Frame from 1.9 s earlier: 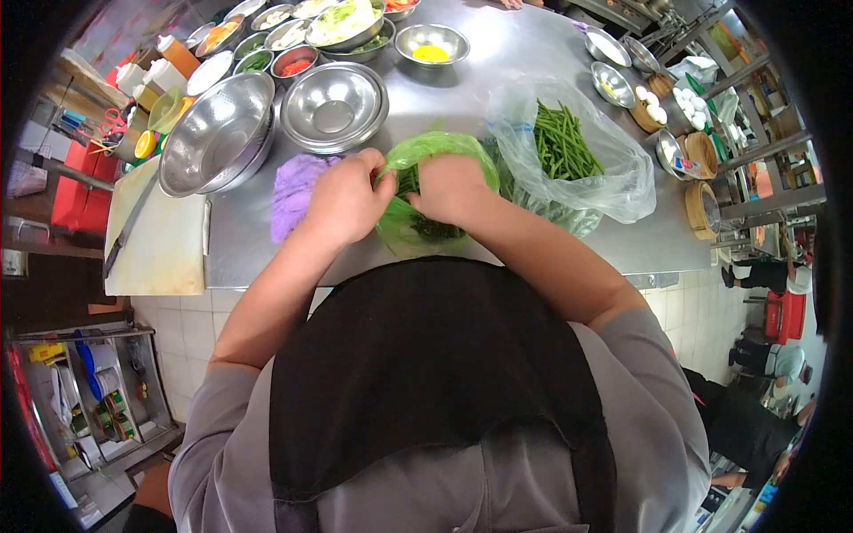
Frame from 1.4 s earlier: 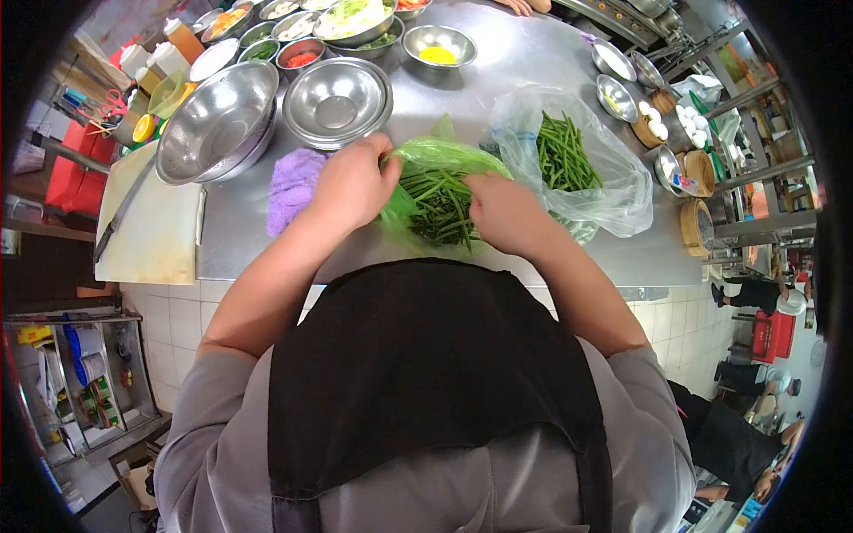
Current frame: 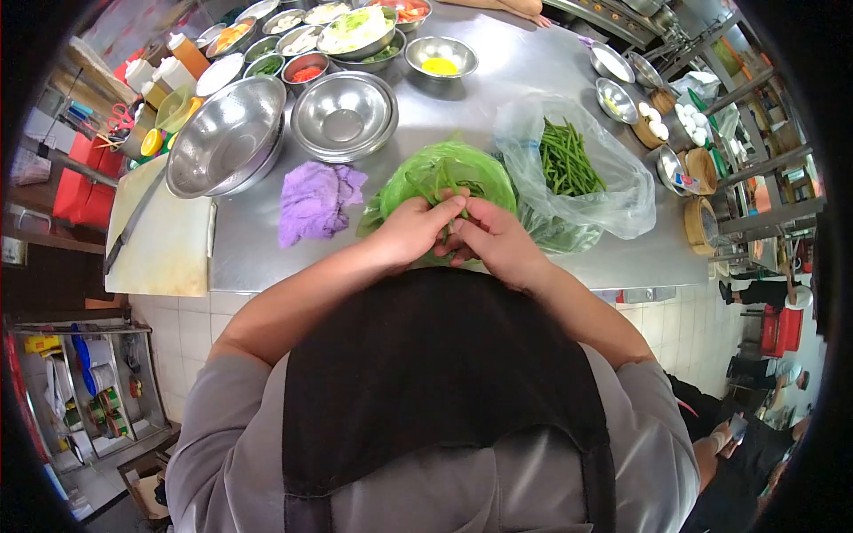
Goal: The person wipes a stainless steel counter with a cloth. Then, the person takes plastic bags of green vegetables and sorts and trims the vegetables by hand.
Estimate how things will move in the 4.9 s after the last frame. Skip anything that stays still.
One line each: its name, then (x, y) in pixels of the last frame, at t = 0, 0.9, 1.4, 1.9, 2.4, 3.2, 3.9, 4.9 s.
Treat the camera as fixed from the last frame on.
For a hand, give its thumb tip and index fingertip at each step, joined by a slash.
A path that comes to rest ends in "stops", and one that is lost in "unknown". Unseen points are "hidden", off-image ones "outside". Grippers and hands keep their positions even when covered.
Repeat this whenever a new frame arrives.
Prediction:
handful of green beans: (444, 203) (414, 194) (431, 209) (418, 199) (423, 213) (413, 205) (422, 223) (409, 218)
left hand: (458, 200)/(461, 219) (425, 208)/(435, 223) (440, 231)/(438, 236) (431, 209)/(428, 232) (432, 229)/(420, 235) (429, 214)/(430, 228) (432, 244)/(426, 248) (420, 187)/(435, 204)
right hand: (453, 223)/(440, 217) (488, 180)/(481, 167) (451, 225)/(463, 216) (465, 199)/(459, 193) (460, 225)/(460, 220) (468, 223)/(463, 215) (462, 208)/(460, 202) (452, 191)/(449, 189)

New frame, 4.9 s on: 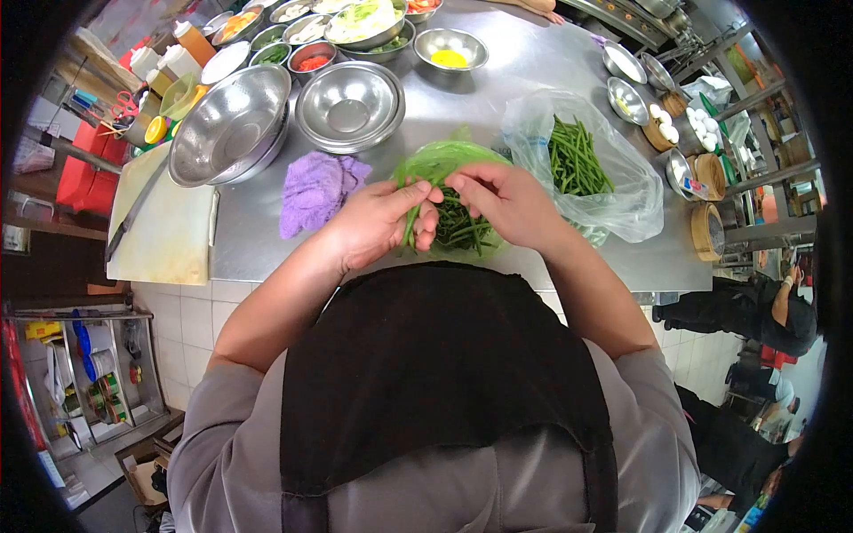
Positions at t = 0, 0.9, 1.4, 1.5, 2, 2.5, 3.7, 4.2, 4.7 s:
handful of green beans: (412, 213) (403, 168) (413, 176) (412, 177) (404, 168) (422, 183) hidden hidden hidden
left hand: (425, 182)/(440, 199) (395, 140)/(432, 140) (413, 151)/(453, 157) (411, 151)/(449, 156) (394, 141)/(435, 138) (412, 156)/(449, 167) (459, 250)/(457, 248) (381, 188)/(381, 190) (392, 198)/(376, 188)
right hand: (457, 187)/(454, 184) (462, 210)/(462, 201) (479, 190)/(477, 192) (486, 185)/(480, 187) (462, 205)/(457, 193) (474, 199)/(475, 194) (621, 152)/(628, 135) (455, 213)/(456, 204) (453, 188)/(441, 178)

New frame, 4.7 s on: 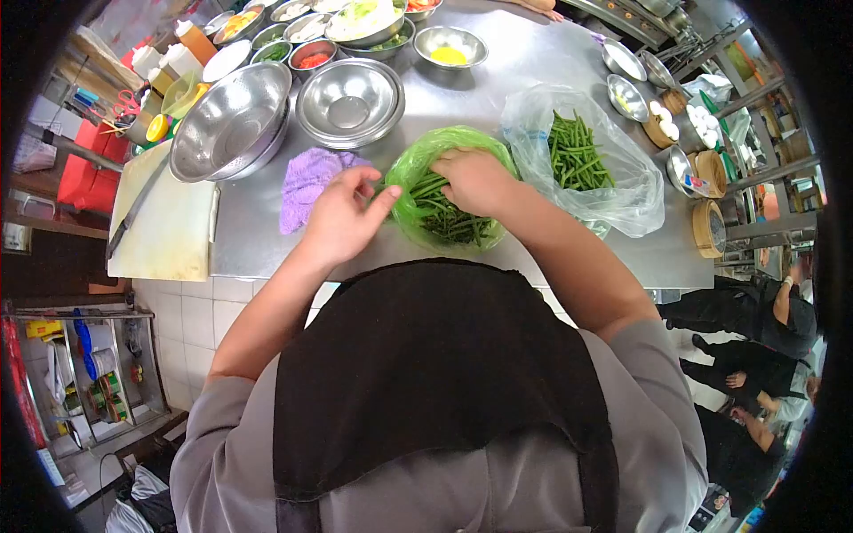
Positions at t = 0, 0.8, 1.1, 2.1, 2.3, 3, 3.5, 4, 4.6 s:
handful of green beans: (431, 187) (431, 190) (461, 181) (453, 171) (450, 173) (426, 166) (457, 181) (463, 197) (453, 216)
left hand: (391, 192)/(376, 183) (385, 186)/(372, 188) (394, 175)/(383, 169) (439, 166)/(460, 174) (443, 170)/(460, 173) (434, 143)/(452, 154) (456, 191)/(444, 210) (460, 209)/(451, 215) (446, 230)/(430, 232)
right hand: (453, 183)/(441, 173) (462, 194)/(459, 188) (497, 191)/(503, 193) (466, 202)/(453, 211) (459, 206)/(449, 217) (472, 193)/(481, 196) (477, 187)/(475, 178) (465, 208)/(469, 199) (477, 194)/(468, 174)

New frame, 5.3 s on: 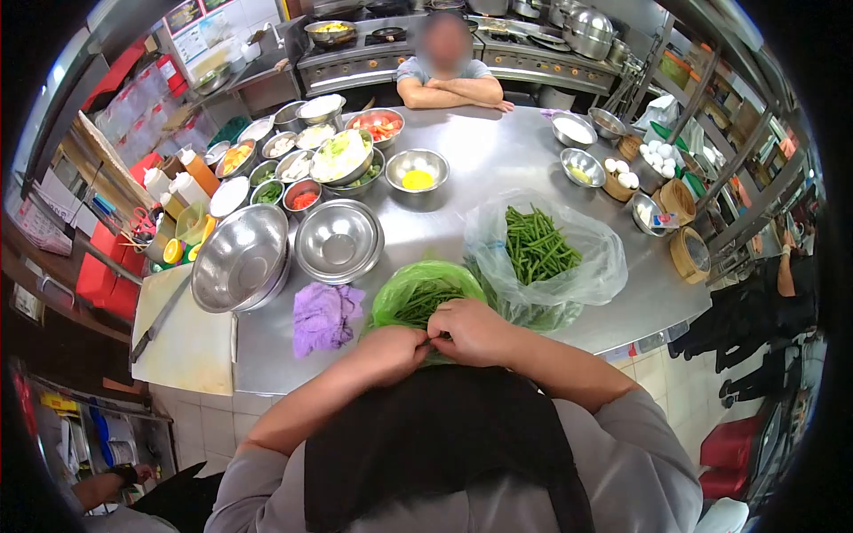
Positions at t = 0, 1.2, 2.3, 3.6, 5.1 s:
handful of green beans: (429, 340) (431, 329) (429, 323) (425, 322) (410, 275)
left hand: (424, 351)/(419, 349) (430, 341)/(415, 350) (428, 334)/(418, 337) (432, 337)/(439, 342) (399, 256)/(417, 260)
right hand: (438, 344)/(441, 340) (448, 324)/(441, 317) (440, 339)/(440, 335) (426, 309)/(428, 315) (435, 284)/(437, 282)

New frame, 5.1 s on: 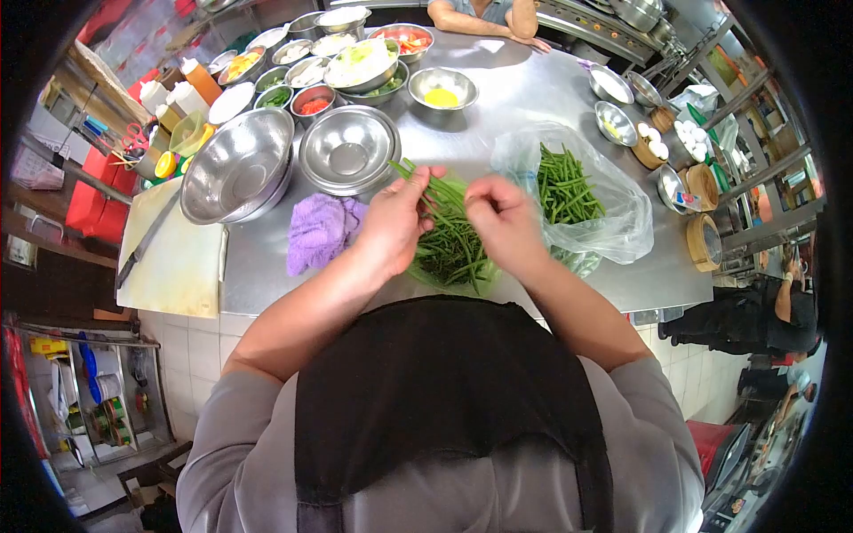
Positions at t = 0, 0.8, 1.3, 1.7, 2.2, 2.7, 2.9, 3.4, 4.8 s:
handful of green beans: (433, 191) (418, 189) (419, 185) (424, 188) (424, 183) (412, 176) (418, 182) (435, 201) (405, 201)
left hand: (424, 167)/(443, 175) (411, 164)/(428, 174) (398, 158)/(419, 163) (405, 167)/(425, 173) (408, 164)/(427, 171) (390, 156)/(408, 162) (405, 161)/(421, 166) (423, 180)/(440, 194) (378, 170)/(393, 181)
right hand: (462, 203)/(464, 203) (441, 215)/(443, 203) (445, 240)/(436, 237) (445, 218)/(439, 217) (445, 219)/(441, 222) (466, 229)/(475, 217) (467, 217)/(473, 208) (478, 205)/(476, 200) (462, 242)/(466, 237)

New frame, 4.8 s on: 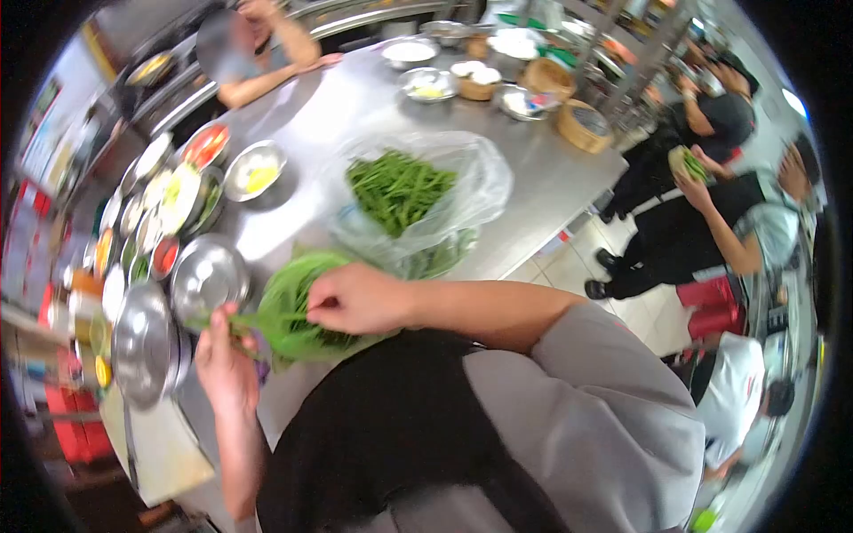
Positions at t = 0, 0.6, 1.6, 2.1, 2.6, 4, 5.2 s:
left hand: (212, 314)/(231, 312) (220, 316)/(237, 307) (251, 332)/(255, 313) (256, 354)/(259, 344) (261, 358)/(265, 347) (300, 294)/(307, 295) (300, 308)/(316, 300)
right hand: (316, 320)/(320, 311) (312, 313)/(309, 304) (374, 190)/(365, 134) (363, 326)/(364, 307) (347, 291)/(347, 280) (321, 298)/(335, 309) (319, 315)/(312, 300)

